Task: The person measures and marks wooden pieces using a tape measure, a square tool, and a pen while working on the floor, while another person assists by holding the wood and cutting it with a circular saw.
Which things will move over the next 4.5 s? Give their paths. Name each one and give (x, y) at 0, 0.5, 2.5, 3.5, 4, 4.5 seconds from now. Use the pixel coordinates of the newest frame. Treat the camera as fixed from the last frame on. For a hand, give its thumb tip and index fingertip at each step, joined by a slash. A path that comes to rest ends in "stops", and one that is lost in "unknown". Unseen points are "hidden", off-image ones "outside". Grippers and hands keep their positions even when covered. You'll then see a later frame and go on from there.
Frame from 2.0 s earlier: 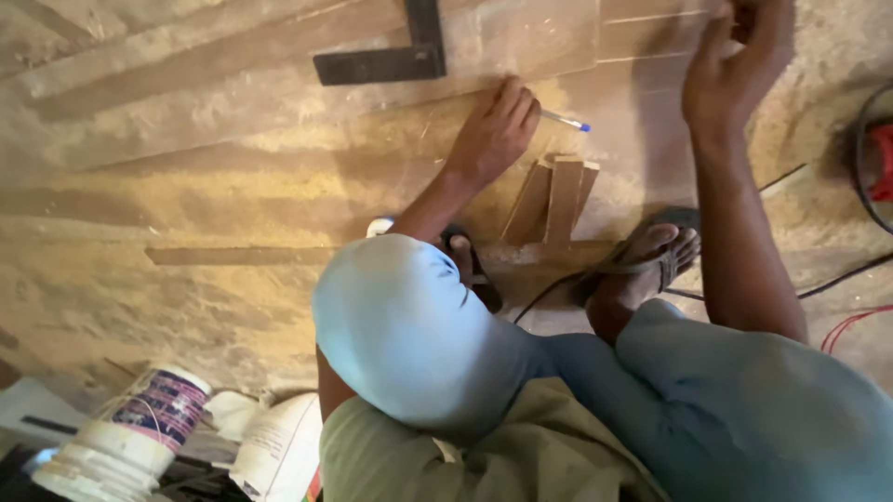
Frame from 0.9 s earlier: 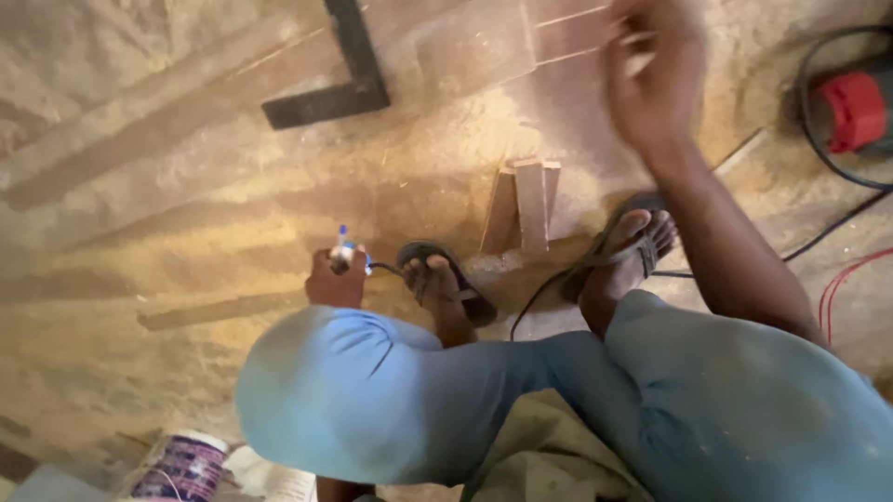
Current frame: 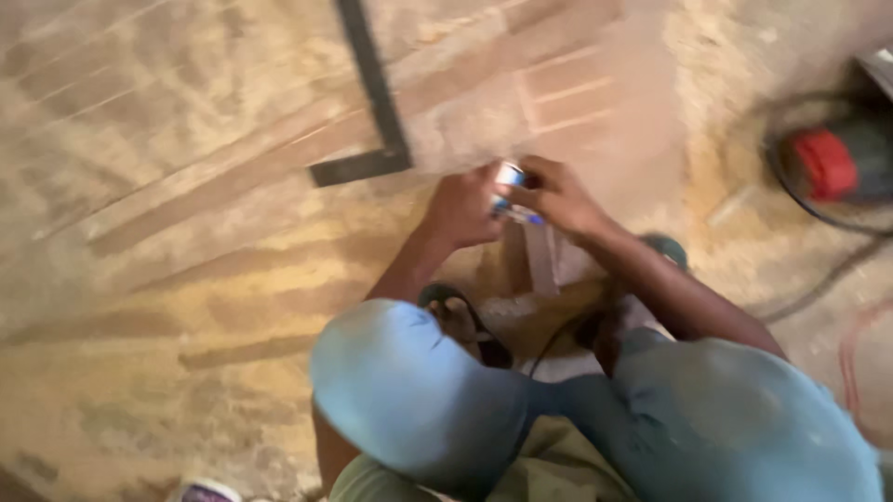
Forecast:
blue and white ballpoint pen: (516, 216) (485, 151) (452, 77) (433, 77) (429, 79) (448, 85)
white and blue tape measure: (507, 184) (454, 151) (425, 93) (393, 138) stops
left hand: (504, 212)/(503, 162) (470, 161)/(457, 146) (427, 93)/(424, 84) (401, 89)/(395, 87) (418, 92)/(406, 83) unknown
right hand: (508, 189)/(511, 176) (666, 45)/(643, 108) (621, 8)/(627, 30) (465, 126)/(472, 66) (455, 141)/(459, 71) (462, 142)/(466, 81)

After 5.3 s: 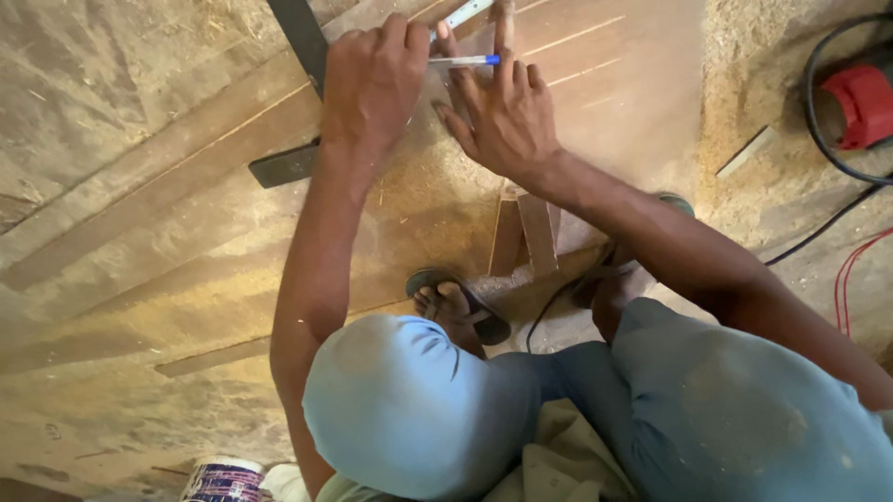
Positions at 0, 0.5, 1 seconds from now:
left hand: (411, 43)/(410, 41) (406, 49)/(407, 27) (406, 50)/(383, 43)

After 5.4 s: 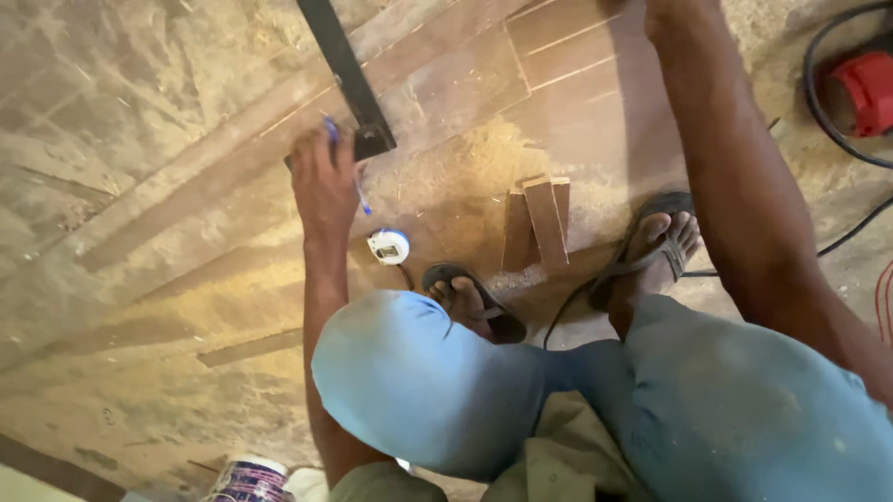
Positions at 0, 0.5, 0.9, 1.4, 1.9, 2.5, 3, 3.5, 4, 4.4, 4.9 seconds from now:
blue and white ballpoint pen: (350, 170) (462, 112) (474, 57) (476, 63) (473, 62) (470, 66) (474, 62) (473, 64) (479, 61) stops
black metal try square: (368, 131) (493, 72) (512, 49) (508, 44) (506, 44) (504, 44) (508, 40) stops
left hand: (364, 166)/(343, 126) (474, 103)/(462, 67) (522, 84)/(490, 8) (524, 76)/(497, 4) (524, 73)/(498, 5) (516, 78)/(496, 12) (522, 71)/(498, 12) (523, 71)/(498, 13) (525, 63)/(504, 14) (525, 63)/(507, 8) (518, 65)/(507, 11)

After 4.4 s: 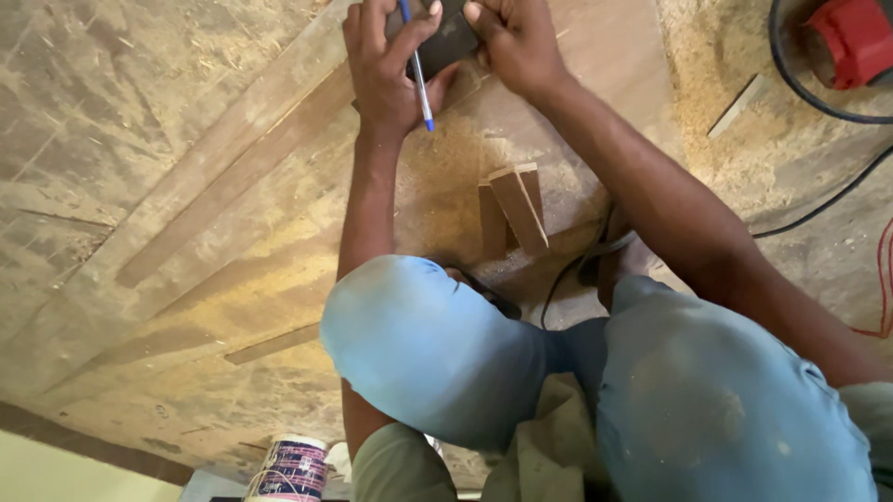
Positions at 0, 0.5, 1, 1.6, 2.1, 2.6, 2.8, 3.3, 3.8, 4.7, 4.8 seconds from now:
gray and red circular saw: (860, 38) (860, 38) (860, 38) (860, 38) (860, 38) (860, 38) (860, 38) (860, 38) outside outside outside
right hand: (465, 3)/(470, 36) (471, 3)/(472, 35) (472, 3)/(473, 42) (473, 6)/(475, 41) (471, 7)/(472, 41) (465, 9)/(471, 39) (466, 10)/(473, 40) (685, 127)/(662, 127) outside outside outside

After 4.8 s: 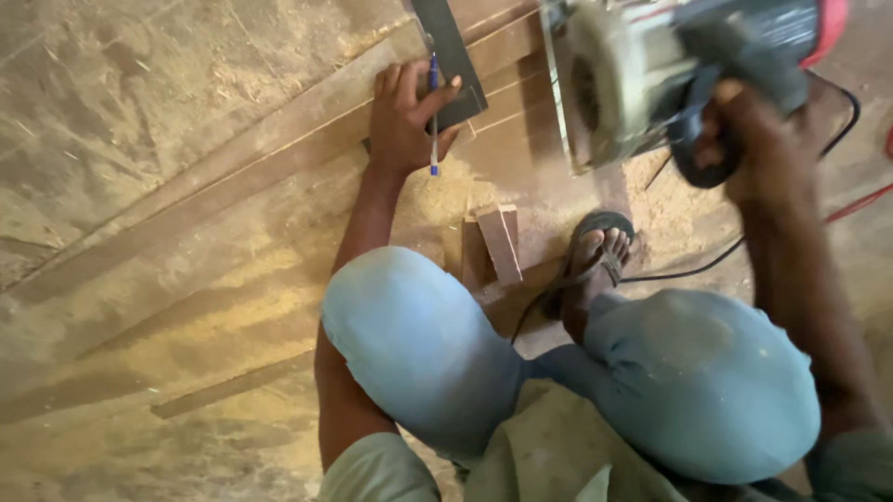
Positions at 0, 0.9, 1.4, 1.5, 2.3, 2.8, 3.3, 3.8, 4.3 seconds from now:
gray and red circular saw: (684, 70) (540, 29) (533, 12) (529, 1) outside (777, 62) (820, 81) (628, 114) (723, 83)
right hand: (729, 92)/(725, 92) (607, 143)/(615, 150) (608, 127)/(616, 142) (610, 118)/(616, 132) outside (887, 73)/(854, 93) (882, 106)/(849, 127) (633, 134)/(633, 134) (831, 97)/(796, 112)

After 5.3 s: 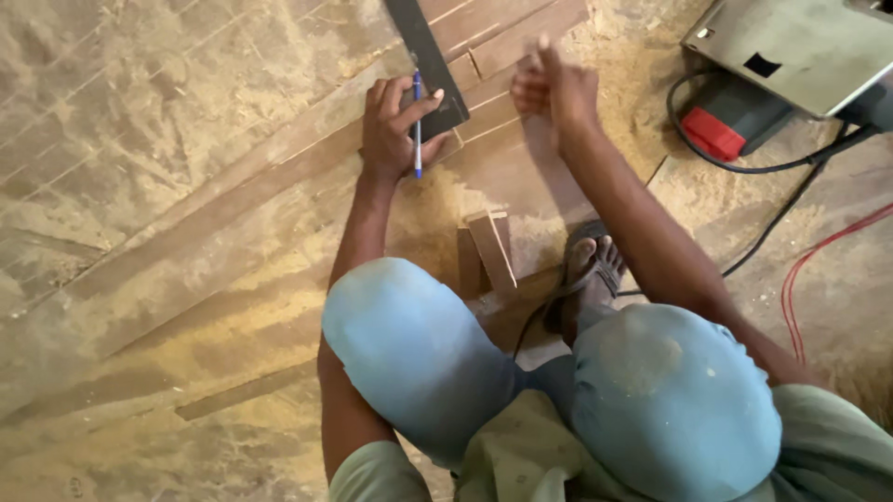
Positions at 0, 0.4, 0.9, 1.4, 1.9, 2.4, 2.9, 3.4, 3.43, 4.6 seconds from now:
blue and white ballpoint pen: (417, 124) (421, 125) (421, 125) (420, 130) (399, 128) (461, 145) (446, 163) (452, 191) (458, 194) (458, 281)
stack of short plywood strips: (527, 38) (534, 35) (533, 40) (554, 7) (592, 75) (523, 118) (528, 131) (510, 157) (506, 157) (491, 221)
left hand: (448, 136)/(439, 95) (448, 139)/(440, 97) (450, 140)/(440, 103) (453, 143)/(441, 105) (433, 116)/(424, 98) (509, 161)/(500, 95) (484, 169)/(489, 141) (485, 197)/(469, 149) (488, 198)/(472, 149) (485, 269)/(474, 255)
right hand: (546, 53)/(533, 76) (539, 41)/(542, 51) (558, 11)/(555, 28) outside/(619, 13) (621, 44)/(599, 51) (559, 82)/(543, 93) (560, 107)/(546, 114) (527, 157)/(521, 154) (520, 161)/(514, 156) (485, 265)/(514, 211)

